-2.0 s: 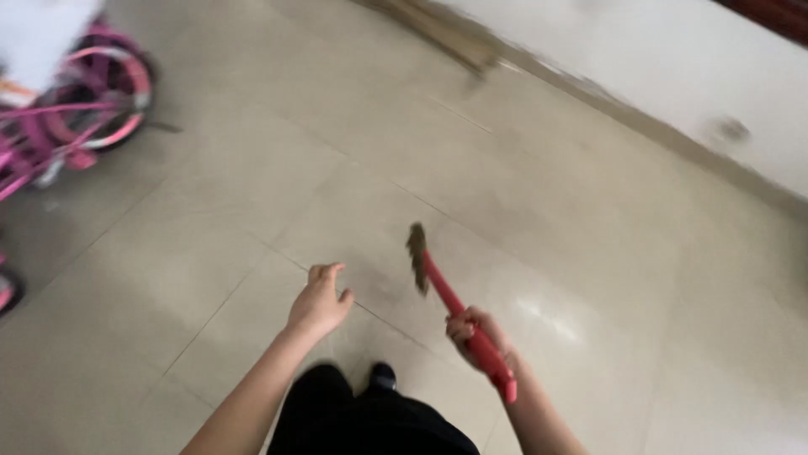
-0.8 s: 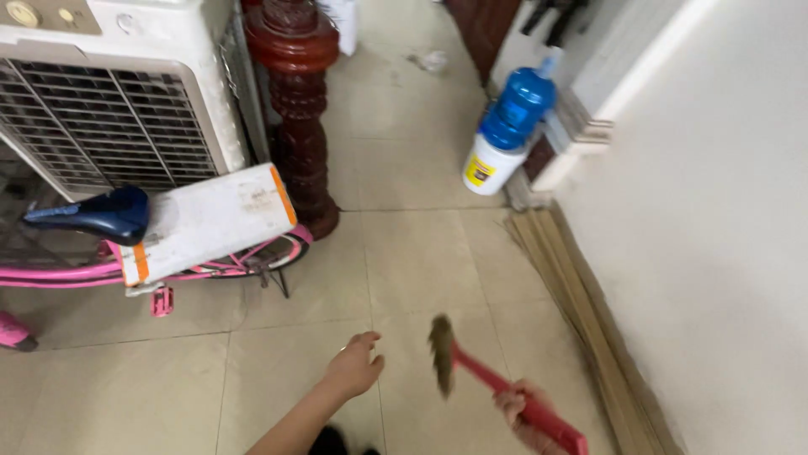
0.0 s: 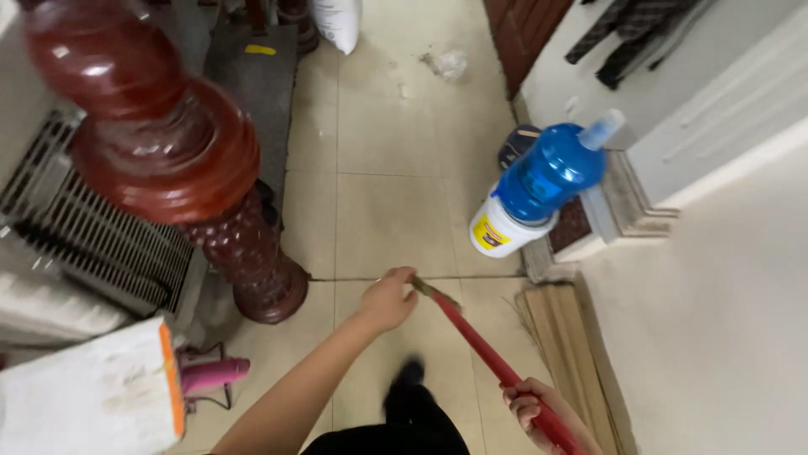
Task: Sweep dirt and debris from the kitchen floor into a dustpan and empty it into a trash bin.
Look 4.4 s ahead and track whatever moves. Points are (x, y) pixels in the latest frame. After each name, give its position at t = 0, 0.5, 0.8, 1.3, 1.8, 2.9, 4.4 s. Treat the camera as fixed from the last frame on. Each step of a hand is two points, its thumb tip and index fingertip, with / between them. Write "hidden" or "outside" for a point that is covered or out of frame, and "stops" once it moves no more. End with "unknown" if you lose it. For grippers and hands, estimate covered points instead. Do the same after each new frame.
red-handled grass broom: (477, 341) (461, 131) (423, 44) outside outside outside outside
crumpled clear plastic bag: (449, 63) (449, 63) (449, 63) (449, 63) (449, 63) (449, 63) outside
left hand: (413, 294)/(412, 271) (388, 131)/(378, 123) (372, 65)/(363, 61) outside outside outside outside
right hand: (521, 383)/(504, 386) (491, 157)/(491, 163) (457, 55)/(452, 59) (421, 4)/(422, 2) outside outside outside

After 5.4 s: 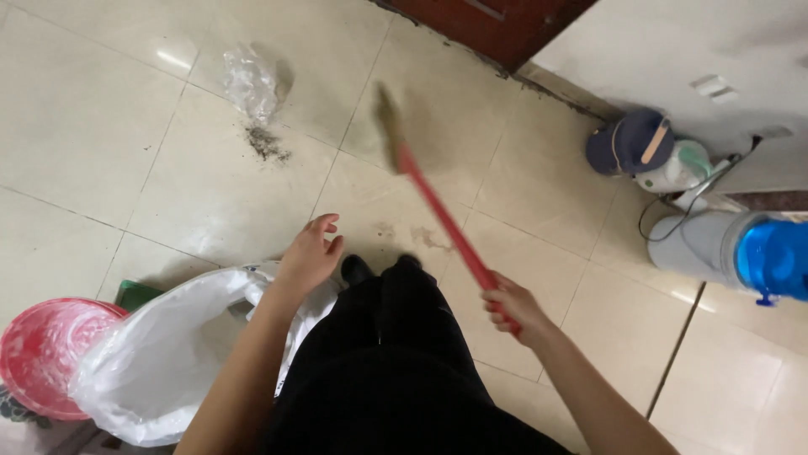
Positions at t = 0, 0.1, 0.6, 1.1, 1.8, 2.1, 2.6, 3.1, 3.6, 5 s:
red-handled grass broom: (432, 202) (473, 189) (361, 142) (481, 68) outside outside outside outside outside (254, 32)
left hand: (340, 241)/(334, 218) (340, 232)/(335, 211) (325, 207)/(313, 188) (380, 104)/(371, 86) (302, 85)/(288, 80) (270, 22)/(255, 21) outside outside outside outside/(349, 25)
right hand: (483, 296)/(485, 269) (506, 282)/(510, 258) (383, 199)/(379, 183) (512, 136)/(509, 126) (401, 6)/(396, 7) outside outside outside outside outside

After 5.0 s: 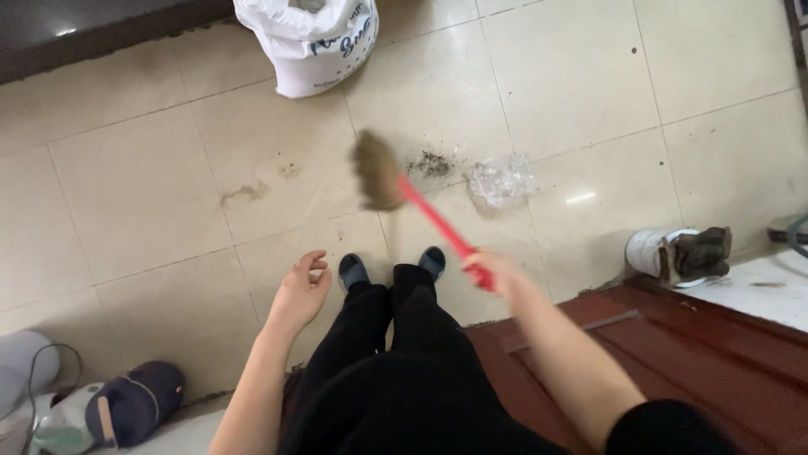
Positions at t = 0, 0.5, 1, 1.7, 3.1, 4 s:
red-handled grass broom: (423, 206) (523, 161) (262, 170) (426, 63) outside (521, 194)
crumpled clear plastic bag: (501, 181) (565, 185) (557, 189) stops
small pile of dark dirt: (432, 164) (535, 123) (524, 131) stops
left hand: (327, 272)/(320, 251) (373, 249)/(368, 230) (296, 194)/(292, 177) (257, 88)/(263, 72) outside outside
right hand: (464, 264)/(462, 252) (549, 232)/(552, 211) (314, 225)/(315, 215) (439, 120)/(442, 120) (574, 15)/(580, 19) (473, 172)/(470, 177)

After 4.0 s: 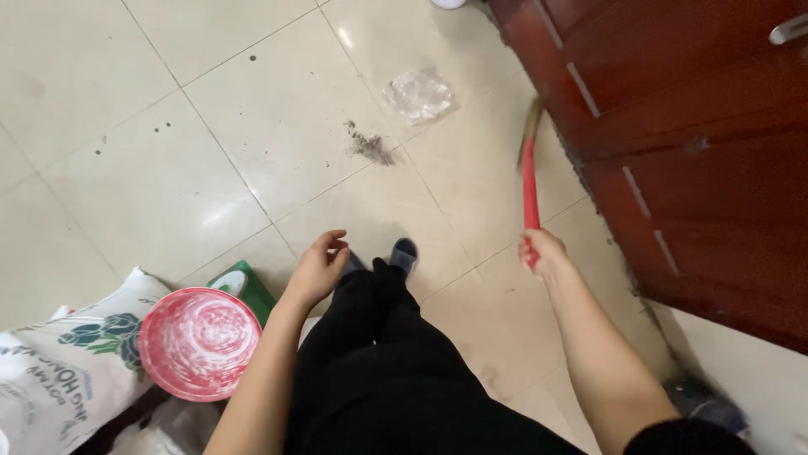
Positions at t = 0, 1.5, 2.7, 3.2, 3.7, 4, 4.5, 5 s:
red-handled grass broom: (529, 181) (390, 214) (340, 70) outside outside outside outside outside
crumpled clear plastic bag: (419, 96) (419, 96) (284, 41) (179, 126) stops
left hand: (345, 251)/(343, 232) (352, 238)/(349, 222) (307, 138)/(302, 129) (340, 48)/(334, 41) (310, 48)/(302, 44) outside outside outside
right hand: (520, 232)/(522, 232) (397, 280)/(401, 268) (396, 126)/(391, 120) (537, 59)/(537, 49) (413, 26)/(405, 23) outside outside outside

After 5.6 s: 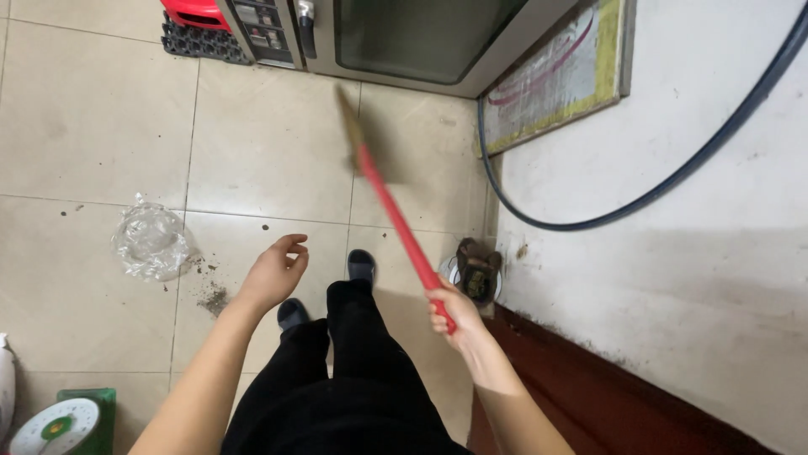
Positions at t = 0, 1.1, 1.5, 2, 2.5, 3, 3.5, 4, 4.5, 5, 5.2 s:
red-handled grass broom: (388, 202) (431, 148) (316, 121) (203, 137) (283, 186) (269, 155) (402, 189) (199, 159) (247, 165) (120, 151) (139, 125)
left hand: (305, 256)/(304, 238) (241, 292)/(234, 279) (229, 334)/(219, 324) (225, 328)/(213, 317) (220, 347)/(208, 336) (233, 307)/(226, 296) (223, 259)/(220, 242) (169, 314)/(167, 304) (161, 283)/(161, 273) (83, 292)/(89, 284) (85, 292)/(89, 285)
right hand: (428, 294)/(432, 270) (408, 175)/(412, 171) (307, 170)/(311, 165) (277, 183)/(275, 178) (287, 213)/(296, 208) (354, 176)/(362, 175) (413, 201)/(414, 200) (242, 190)/(246, 187) (271, 209)/(277, 209) (197, 164)/(211, 161) (218, 158)/(225, 156)

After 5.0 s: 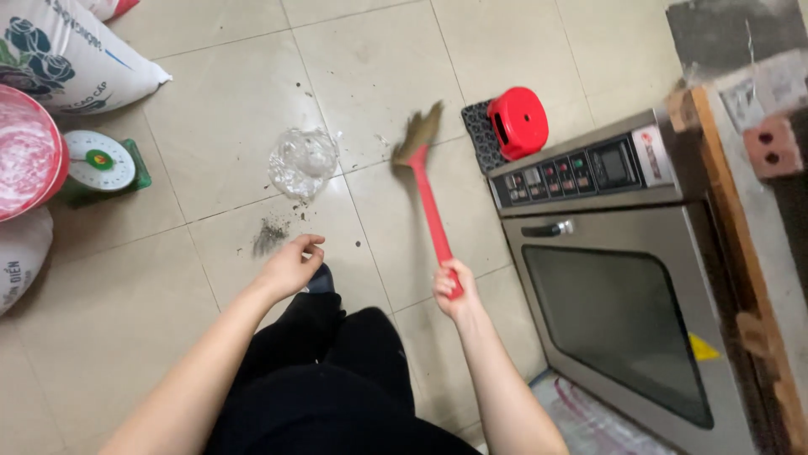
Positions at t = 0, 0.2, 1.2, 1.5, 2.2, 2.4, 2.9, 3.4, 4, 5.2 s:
red-handled grass broom: (427, 200) (451, 202) (477, 131) (472, 168) (409, 320) (440, 207) (451, 113) (310, 318) (330, 173) (183, 178)
crumpled clear plastic bag: (303, 163) (303, 163) (303, 163) (303, 163) (303, 163) (303, 163) (303, 163) (303, 163) (298, 127) outside
left hand: (321, 252)/(321, 241) (317, 246)/(316, 236) (407, 247)/(394, 239) (407, 309)/(392, 297) (437, 407)/(421, 401) (448, 375)/(431, 368) (440, 335)/(422, 331) (353, 362)/(339, 358) (275, 431)/(265, 425) (212, 324)/(208, 321)
right hand: (445, 261)/(452, 270) (455, 271)/(460, 277) (493, 151)/(492, 154) (496, 195)/(497, 200) (454, 314)/(455, 309) (486, 193)/(486, 192) (501, 132)/(503, 133) (386, 309)/(381, 308) (372, 174)/(374, 171) (237, 177)/(238, 174)

